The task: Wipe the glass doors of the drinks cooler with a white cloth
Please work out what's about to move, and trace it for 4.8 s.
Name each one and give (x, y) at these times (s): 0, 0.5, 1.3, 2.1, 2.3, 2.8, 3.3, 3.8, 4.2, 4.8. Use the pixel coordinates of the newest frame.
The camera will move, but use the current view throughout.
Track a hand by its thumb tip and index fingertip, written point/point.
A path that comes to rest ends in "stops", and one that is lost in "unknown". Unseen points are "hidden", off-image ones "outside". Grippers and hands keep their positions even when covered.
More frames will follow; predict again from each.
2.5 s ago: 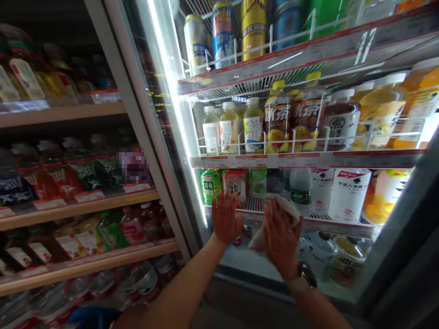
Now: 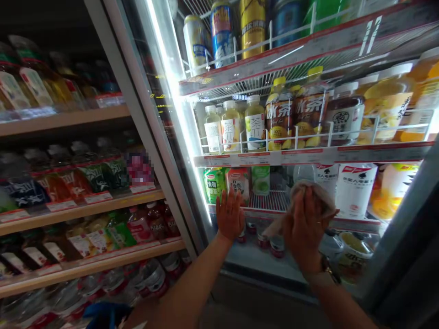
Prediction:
white cloth: (310, 197) (260, 218) (259, 220) (262, 217) (298, 201) (257, 225) (324, 197) (257, 221) (342, 194) (258, 223)
right hand: (286, 213)/(298, 195) (258, 234)/(245, 217) (256, 237)/(242, 222) (258, 234)/(246, 217) (279, 220)/(283, 201) (253, 242)/(241, 225) (294, 214)/(311, 195) (255, 238)/(240, 222) (306, 211)/(328, 191) (253, 238)/(240, 224)

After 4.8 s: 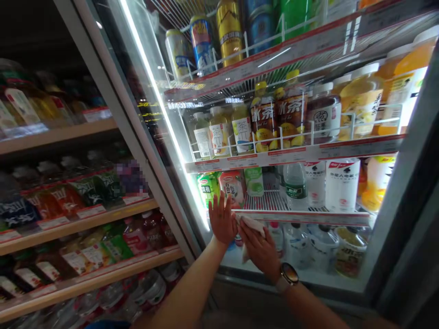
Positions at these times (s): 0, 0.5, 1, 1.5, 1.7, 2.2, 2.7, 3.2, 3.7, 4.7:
white cloth: (252, 225) (327, 189) (250, 222) (316, 193) (297, 198) (253, 225) (324, 191) (251, 223) (331, 190) (317, 195)
right hand: (249, 240)/(234, 228) (298, 207)/(315, 187) (248, 236)/(237, 221) (289, 212)/(301, 192) (277, 215)/(285, 198) (250, 242)/(236, 228) (293, 208)/(315, 188) (246, 239)/(234, 224) (297, 210)/(320, 190) (291, 216)/(303, 195)

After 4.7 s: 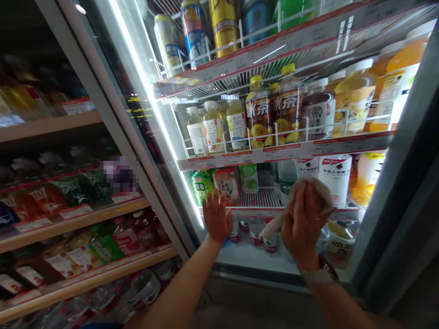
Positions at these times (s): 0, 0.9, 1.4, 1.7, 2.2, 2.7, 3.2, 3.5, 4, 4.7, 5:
white cloth: (310, 192) (252, 215) (290, 195) (246, 220) (293, 193) (246, 219) (293, 194) (311, 191) (243, 219) (315, 188) (245, 216)
right hand: (284, 212)/(297, 192) (250, 232)/(237, 216) (269, 213)/(280, 194) (241, 234)/(231, 217) (273, 215)/(281, 195) (237, 234)/(233, 217) (276, 216)/(282, 195) (284, 210)/(300, 188) (238, 235)/(228, 219) (286, 206)/(305, 188) (240, 231)/(233, 215)

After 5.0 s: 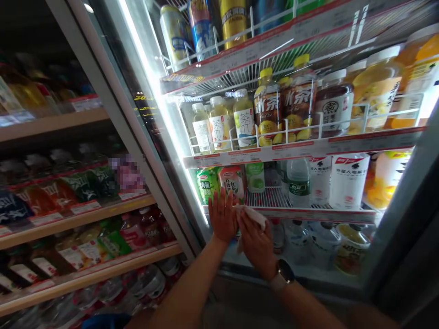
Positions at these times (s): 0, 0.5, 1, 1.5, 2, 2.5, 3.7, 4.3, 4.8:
white cloth: (252, 216) (308, 195) (284, 203) (256, 216) (300, 196) (249, 216) (254, 219) (308, 195) (252, 216)
right hand: (247, 231)/(240, 215) (286, 217)/(295, 198) (267, 220)/(271, 204) (256, 234)/(242, 218) (281, 215)/(290, 196) (244, 234)/(231, 216) (249, 235)/(235, 219) (283, 215)/(297, 196) (249, 232)/(235, 216)

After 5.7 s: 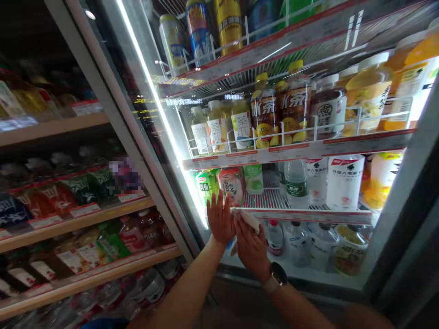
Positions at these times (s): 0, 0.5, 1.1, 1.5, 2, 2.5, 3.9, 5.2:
white cloth: (249, 221) (318, 196) (248, 222) (260, 214) (293, 202) (247, 218) (273, 208) (265, 210)
right hand: (243, 236)/(235, 219) (291, 216)/(306, 198) (244, 236)/(238, 219) (257, 231)/(251, 214) (273, 221)/(285, 202) (241, 234)/(232, 217) (266, 227)/(260, 208) (263, 229)/(254, 210)

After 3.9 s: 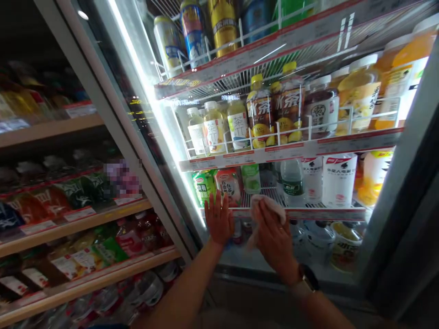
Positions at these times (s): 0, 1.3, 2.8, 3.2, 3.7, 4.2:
white cloth: (270, 207) (262, 209) (336, 193) (277, 194) (253, 206) (308, 197)
right hand: (263, 226)/(257, 208) (260, 228)/(250, 210) (302, 211)/(330, 191) (260, 214)/(262, 195) (252, 226)/(241, 207) (284, 219)/(298, 198)

